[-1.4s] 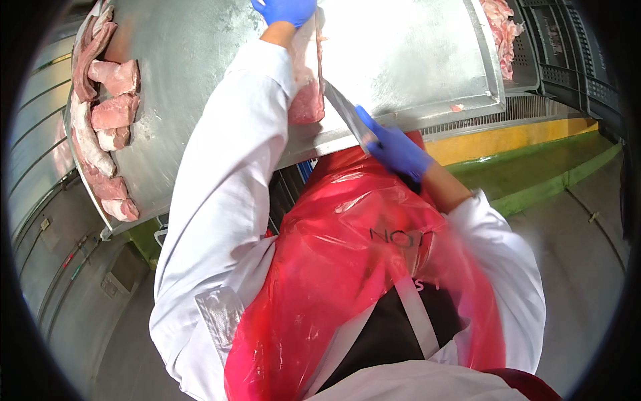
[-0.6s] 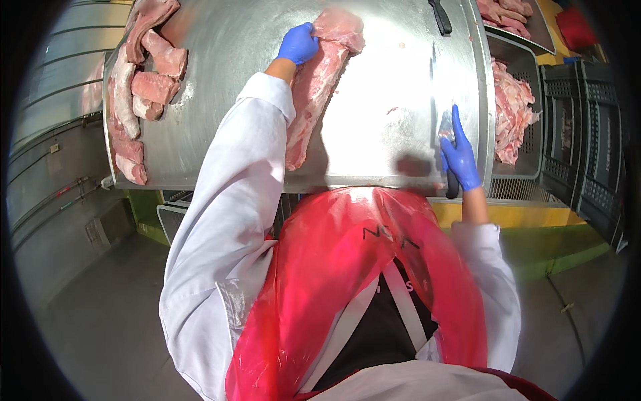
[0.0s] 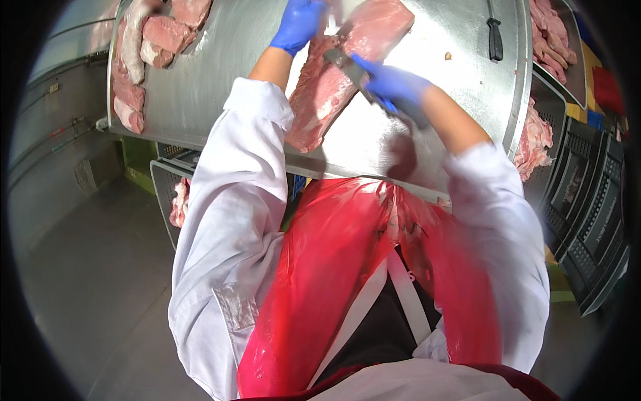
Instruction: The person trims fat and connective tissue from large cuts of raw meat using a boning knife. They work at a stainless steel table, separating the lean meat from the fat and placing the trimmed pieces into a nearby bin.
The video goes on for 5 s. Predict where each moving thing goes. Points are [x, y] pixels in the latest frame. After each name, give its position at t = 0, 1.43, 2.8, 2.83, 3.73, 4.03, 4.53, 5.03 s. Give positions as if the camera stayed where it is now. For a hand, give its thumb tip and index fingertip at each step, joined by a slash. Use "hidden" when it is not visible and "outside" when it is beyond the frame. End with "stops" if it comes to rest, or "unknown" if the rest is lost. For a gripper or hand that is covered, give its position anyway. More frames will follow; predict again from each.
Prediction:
large knife with black handle: [361, 78] [282, 151] [367, 47] [360, 42] [379, 71] [402, 107] [344, 61] [328, 63]
right hand: [370, 89]/[354, 58] [292, 148]/[269, 125] [372, 61]/[365, 25] [365, 57]/[356, 24] [398, 84]/[369, 57] [416, 119]/[395, 88] [366, 78]/[360, 44] [355, 77]/[342, 49]

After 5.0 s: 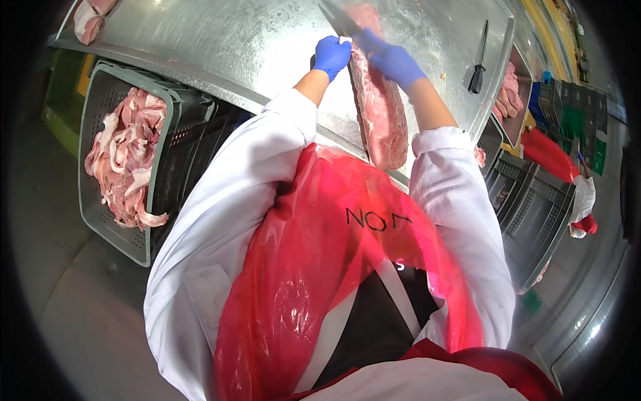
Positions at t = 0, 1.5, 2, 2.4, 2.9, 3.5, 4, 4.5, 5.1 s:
large knife with black handle: [356, 36] [370, 126] [395, 134] [397, 101] [419, 102] [377, 64] [387, 22] [359, 50] [381, 51]
long pork loin: [379, 90] [379, 90] [379, 90] [379, 90] [385, 73] stops
tapered strip of meat and fat: [348, 44] [346, 80] [294, 39] [497, 130] hidden hidden hidden hidden hidden
left hand: [349, 42]/[347, 45] [328, 50]/[326, 48] [298, 4]/[299, 0] [499, 183]/[514, 168] [333, 24]/[325, 17] [316, 21]/[314, 23] [336, 26]/[327, 30] [330, 25]/[328, 28] [320, 27]/[315, 22]
right hand: [377, 58]/[374, 31] [377, 137]/[376, 105] [388, 160]/[405, 134] [383, 132]/[393, 119] [411, 120]/[427, 97] [381, 71]/[371, 44] [381, 33]/[391, 7] [373, 64]/[359, 39] [389, 70]/[382, 37]

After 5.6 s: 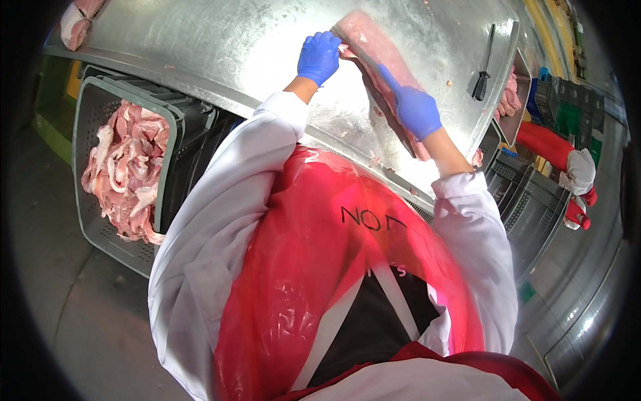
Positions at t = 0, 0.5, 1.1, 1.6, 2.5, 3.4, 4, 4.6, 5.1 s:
large knife with black handle: [377, 77] [391, 109] [370, 67] [401, 133] [425, 162] [420, 220] [427, 203] [432, 145] [429, 115]
long pork loin: [391, 72] [391, 72] [391, 72] [391, 72] [391, 72] [412, 60] [387, 96] [390, 83] [386, 80]
thin strip of meat trimming: [351, 55] [349, 58] [352, 66] [348, 64] [301, 65] hidden hidden hidden hidden
left hand: [337, 50]/[338, 43] [328, 46]/[328, 40] [341, 65]/[343, 57] [329, 60]/[334, 54] [290, 67]/[288, 57] [413, 70]/[405, 55] [388, 109]/[391, 101] [396, 80]/[398, 66] [387, 75]/[385, 68]
right hand: [390, 91]/[377, 61] [407, 127]/[395, 99] [384, 96]/[377, 67] [420, 158]/[409, 130] [423, 182]/[434, 164] [407, 230]/[426, 225] [417, 212]/[435, 204] [428, 149]/[447, 138] [421, 122]/[435, 114]

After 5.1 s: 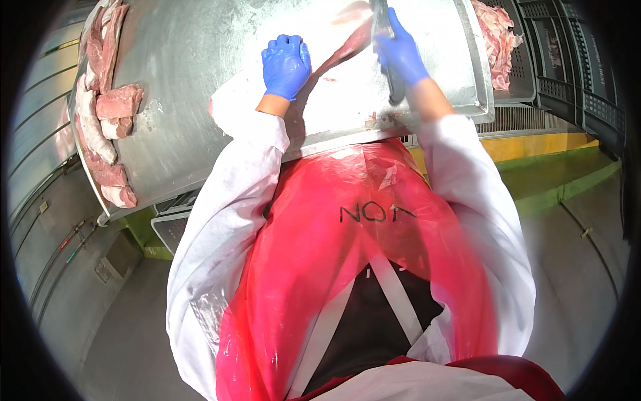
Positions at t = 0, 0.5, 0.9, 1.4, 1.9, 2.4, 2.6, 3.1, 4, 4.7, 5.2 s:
large knife with black handle: [382, 30] [377, 95] [444, 69] [410, 26] [374, 49] [371, 58] [350, 27] [372, 80] [312, 25] [293, 66] [290, 100]
long pork loin: [295, 58] [289, 61] [278, 60] stops
long wide strip of pale fat: hidden hidden hidden hidden hidden [333, 13] [324, 15] [300, 20] hidden hidden [251, 76]
left hand: [304, 47]/[299, 42] [298, 39]/[292, 40] [368, 30]/[355, 27] [356, 12]/[342, 14] [343, 10]/[331, 17] [330, 7]/[323, 13] outside/[326, 3] [287, 19]/[284, 26] [306, 15]/[305, 12] [263, 9]/[265, 11] [279, 13]/[274, 10]
right hand: [379, 46]/[391, 22] [378, 105]/[386, 72] [439, 80]/[452, 51] [405, 36]/[412, 7] [374, 54]/[369, 24] [367, 65]/[360, 32] [351, 39]/[345, 9] [379, 89]/[368, 58] [326, 52]/[314, 25] [298, 79]/[290, 61] [285, 100]/[281, 91]

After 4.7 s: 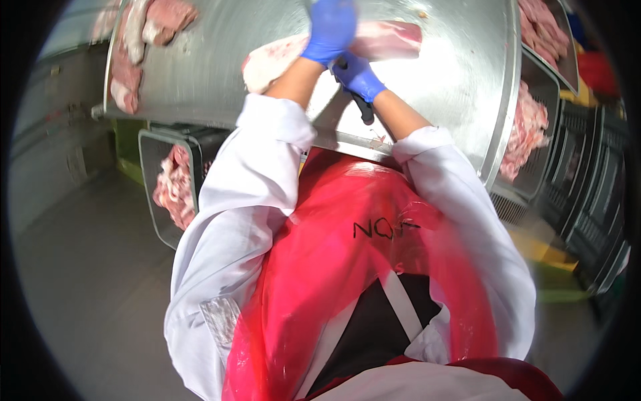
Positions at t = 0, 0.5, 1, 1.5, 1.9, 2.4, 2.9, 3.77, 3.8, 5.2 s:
large knife with black handle: [339, 62] [321, 89] [302, 63] [268, 94] [253, 103] [314, 60] [285, 63] [268, 75] [272, 75] [348, 77]
long wide strip of pale fat: hidden [303, 49] [279, 37] [271, 32] [512, 29] hidden hidden hidden hidden hidden
left hand: [344, 1]/[345, 3] [358, 10]/[355, 5] outside outside unknown
right hand: [337, 76]/[338, 57] [316, 87]/[317, 77] [300, 77]/[307, 66] [268, 102]/[265, 78] [269, 122]/[260, 89] [331, 70]/[315, 46] [307, 57]/[279, 59] [290, 70]/[267, 64] [296, 67]/[271, 63] [373, 71]/[334, 68]

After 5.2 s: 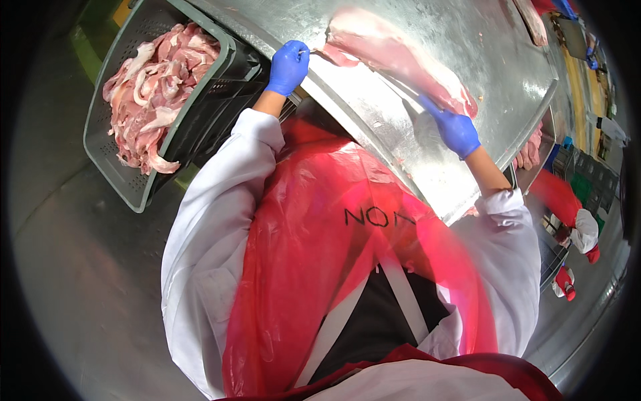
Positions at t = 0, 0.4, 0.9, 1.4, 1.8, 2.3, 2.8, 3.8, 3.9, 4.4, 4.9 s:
large knife with black handle: [418, 102] [351, 50] [429, 132] [474, 111] [447, 133] [435, 142] [466, 150] [441, 114] [429, 138] [441, 102] [406, 143]
long pork loin: [406, 60] [406, 60] [406, 60] [406, 60] [400, 66] [400, 72] [384, 61] stops
small scrap of meat: [339, 56] [338, 56] [183, 71] hidden hidden hidden hidden hidden hidden hidden hidden
narrow strip of pale fat: hidden hidden hidden hidden hidden hidden hidden [448, 85] [446, 83] [427, 58] [408, 36]
left hand: [308, 51]/[307, 51] [311, 49]/[309, 49] [191, 57]/[190, 51] [197, 15]/outside [363, 63]/[387, 28] [372, 77]/[399, 46] [458, 108]/[450, 96] [468, 81]/[460, 78] [466, 77]/[459, 75] [481, 81]/[473, 78] outside
right hand: [435, 112]/[418, 90] [366, 68]/[354, 43] [433, 153]/[440, 129] [466, 122]/[485, 112] [450, 141]/[462, 126] [431, 158]/[448, 141] [462, 148]/[479, 146] [441, 118]/[452, 102] [431, 138]/[441, 117] [439, 109]/[450, 93] [406, 150]/[421, 126]

